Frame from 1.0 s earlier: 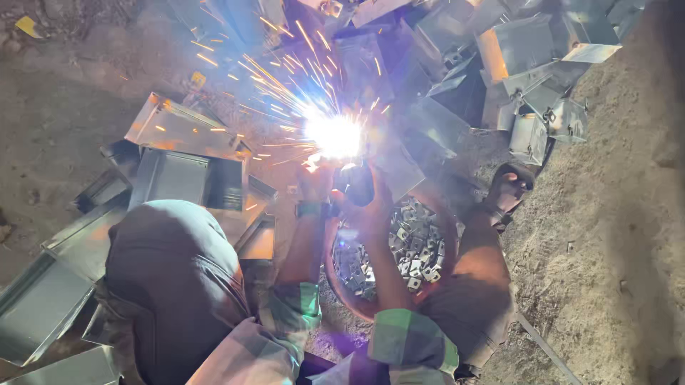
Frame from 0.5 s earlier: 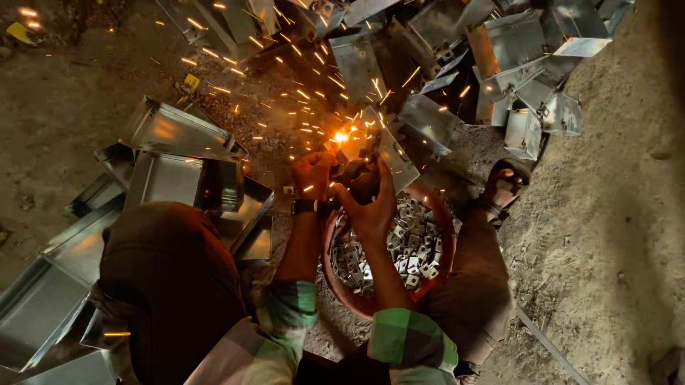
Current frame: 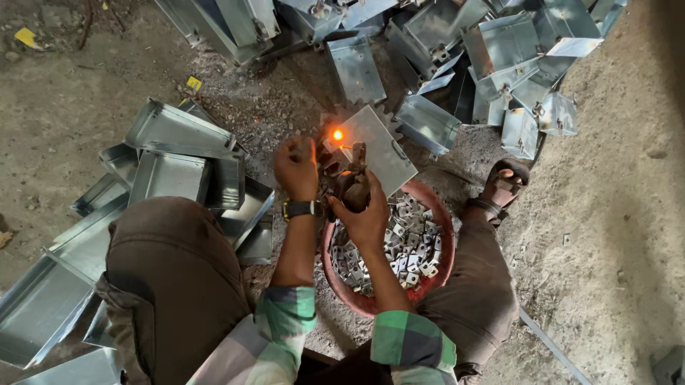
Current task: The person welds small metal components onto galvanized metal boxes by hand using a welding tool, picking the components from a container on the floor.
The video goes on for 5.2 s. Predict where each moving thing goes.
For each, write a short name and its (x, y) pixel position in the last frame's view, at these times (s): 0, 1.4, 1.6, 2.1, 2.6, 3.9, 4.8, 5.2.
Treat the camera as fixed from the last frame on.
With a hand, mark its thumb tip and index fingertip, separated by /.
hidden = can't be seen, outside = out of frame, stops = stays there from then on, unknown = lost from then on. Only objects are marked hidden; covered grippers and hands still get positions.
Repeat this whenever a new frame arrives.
black welding electrode holder: (355, 184) (350, 184) (379, 181) (558, 237) (564, 251) (439, 203) (347, 171) (344, 170)
galvanized metal box: (370, 152) (370, 152) (370, 152) (354, 135) (361, 148) (367, 152) stops
left hand: (312, 140)/(300, 140) (289, 126)/(282, 120) (317, 128)/(316, 117) (396, 175)/(397, 159) (357, 116)/(315, 110) (322, 147)/(321, 152) (326, 149)/(324, 155) (325, 153)/(325, 154)
right hand: (331, 198)/(367, 168) (329, 196)/(362, 166) (356, 192)/(394, 167) (558, 234)/(571, 243) (577, 250)/(590, 257) (425, 192)/(460, 181) (326, 184)/(359, 154) (325, 186)/(354, 151)

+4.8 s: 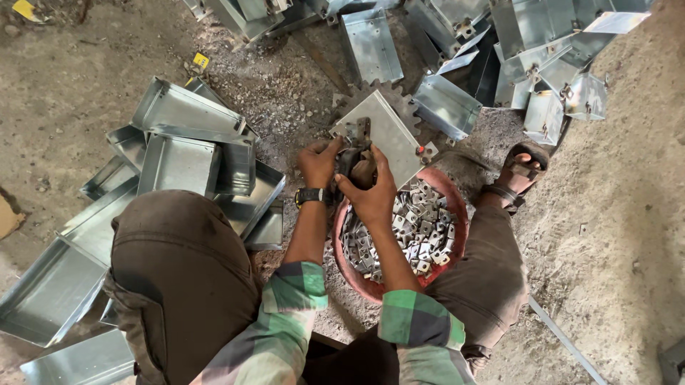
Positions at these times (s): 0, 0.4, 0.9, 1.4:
black welding electrode holder: (360, 163) (356, 162) (358, 163) (409, 159)
left hand: (338, 138)/(337, 143) (338, 142)/(337, 144) (341, 143)/(339, 143) (368, 155)/(364, 151)
right hand: (338, 177)/(373, 145) (337, 179)/(368, 142) (339, 179)/(370, 144) (382, 173)/(425, 149)

